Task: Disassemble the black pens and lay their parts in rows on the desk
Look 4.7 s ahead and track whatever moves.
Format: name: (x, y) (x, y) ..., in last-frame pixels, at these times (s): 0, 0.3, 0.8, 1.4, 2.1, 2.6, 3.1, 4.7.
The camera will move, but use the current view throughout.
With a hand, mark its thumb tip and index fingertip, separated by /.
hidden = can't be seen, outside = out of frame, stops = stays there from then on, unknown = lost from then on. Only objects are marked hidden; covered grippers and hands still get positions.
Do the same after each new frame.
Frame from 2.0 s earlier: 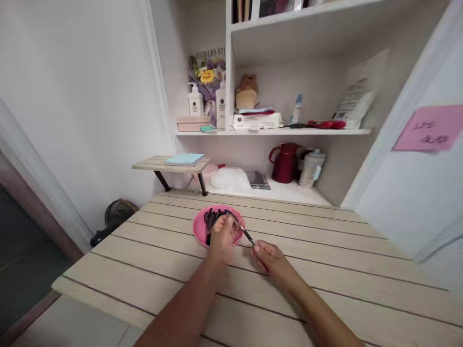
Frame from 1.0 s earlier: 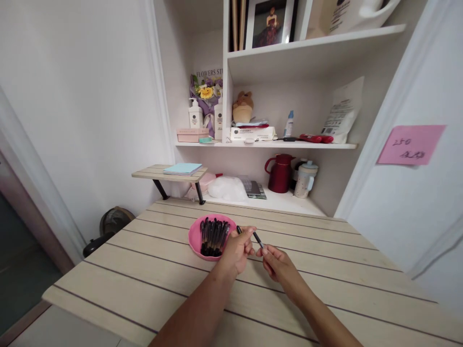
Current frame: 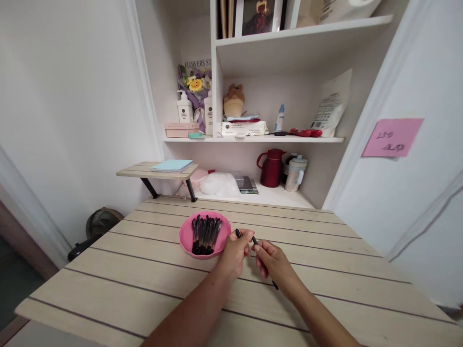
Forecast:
black pen: (265, 262) (279, 253) (296, 255) (300, 267) (345, 243) (344, 236) (342, 236) (352, 234)
clear and black pen cap: (239, 234) (246, 230) (262, 238) (262, 243) (277, 247) (286, 249) stops
left hand: (253, 233)/(250, 235) (261, 228)/(256, 231) (277, 239)/(276, 238) (278, 245)/(277, 244) (295, 251)/(291, 251) (304, 253)/(300, 254) (305, 254)/(301, 256) (302, 250)/(304, 255)
right hand: (254, 246)/(256, 255) (268, 250)/(275, 258) (284, 251)/(284, 257) (288, 255)/(288, 263) (341, 243)/(341, 249) (336, 236)/(341, 238) (335, 237)/(342, 239) (317, 241)/(314, 242)

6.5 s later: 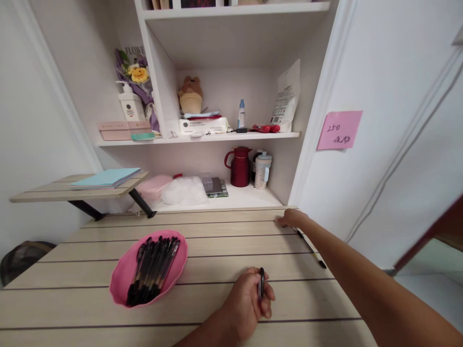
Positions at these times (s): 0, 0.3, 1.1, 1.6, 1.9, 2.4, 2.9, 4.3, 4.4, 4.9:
clear and black pen cap: (261, 282) (262, 283) (267, 265) (289, 232) (292, 223) (306, 228) (303, 229) hidden hidden (304, 231)
left hand: (260, 278)/(264, 278) (260, 278)/(265, 278) (267, 279)/(262, 271) (271, 285)/(269, 279) (271, 285)/(270, 280) (271, 284)/(271, 280) (270, 284)/(270, 280) (257, 271)/(260, 267) (224, 253)/(226, 250) (172, 268)/(166, 264)

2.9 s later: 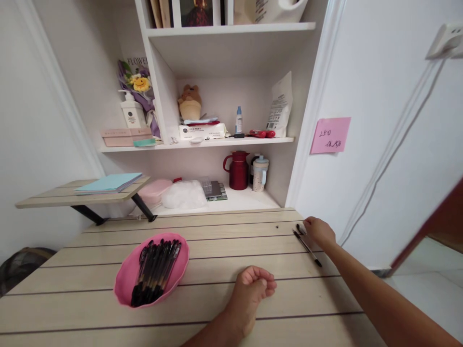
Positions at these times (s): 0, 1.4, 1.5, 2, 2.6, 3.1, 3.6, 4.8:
black pen: hidden hidden hidden hidden (186, 256) (229, 285) (230, 295) (233, 304)
clear and black pen cap: hidden hidden hidden hidden (192, 242) (234, 267) (240, 266) (258, 231)
left hand: (269, 282)/(269, 278) (256, 270)/(259, 267) (224, 253)/(226, 251) (174, 270)/(168, 266) (192, 258)/(188, 263) (237, 283)/(236, 280) (238, 288)/(240, 289) (238, 288)/(246, 292)
right hand: (304, 223)/(303, 226) (286, 223)/(283, 224) (279, 240)/(278, 243) (218, 289)/(221, 301) (216, 270)/(214, 277) (235, 255)/(230, 255) (245, 248)/(240, 247) (258, 233)/(260, 239)

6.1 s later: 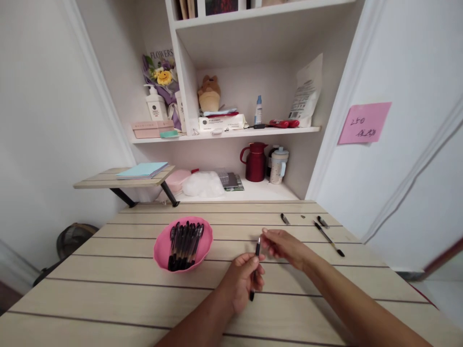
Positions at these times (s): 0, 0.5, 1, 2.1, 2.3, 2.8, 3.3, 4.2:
black pen: (255, 268) (248, 268) (251, 270) (251, 274) stops
left hand: (259, 257)/(263, 260) (255, 259)/(252, 257) (259, 262)/(254, 258) stops
right hand: (265, 229)/(265, 241) (250, 241)/(251, 247) (257, 239)/(254, 244) (257, 242)/(257, 246) stops

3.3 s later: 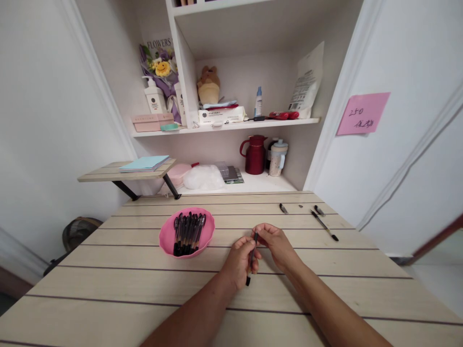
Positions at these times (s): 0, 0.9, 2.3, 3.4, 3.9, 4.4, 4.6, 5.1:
black pen: (252, 259) (253, 260) (253, 250) (279, 217) stops
left hand: (255, 241)/(257, 245) (255, 242)/(258, 245) (246, 234)/(249, 234) (251, 240)/(258, 240) (252, 240)/(257, 239) (263, 249)/(266, 248) (256, 245)/(258, 242) (182, 230)/(176, 232)

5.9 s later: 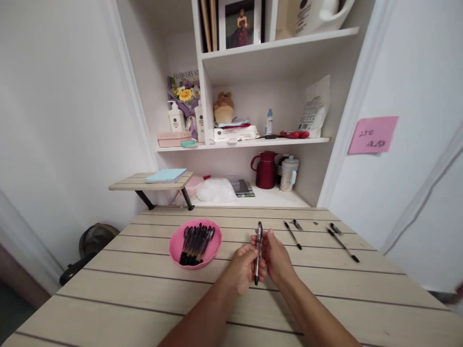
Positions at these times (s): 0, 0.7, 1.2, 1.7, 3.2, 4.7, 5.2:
black capped pen: (258, 253) (254, 267) (254, 266) (255, 266) stops
left hand: (260, 250)/(259, 255) (257, 252)/(261, 255) (257, 250)/(262, 253) (257, 250)/(263, 253) (257, 250)/(263, 255) (258, 252)/(263, 258) (261, 257)/(265, 262)
right hand: (270, 232)/(257, 235) (265, 228)/(258, 234) (297, 224)/(301, 225) (307, 225)/(310, 226) (297, 238)/(301, 239) (262, 234)/(257, 242) (266, 235)/(261, 239)

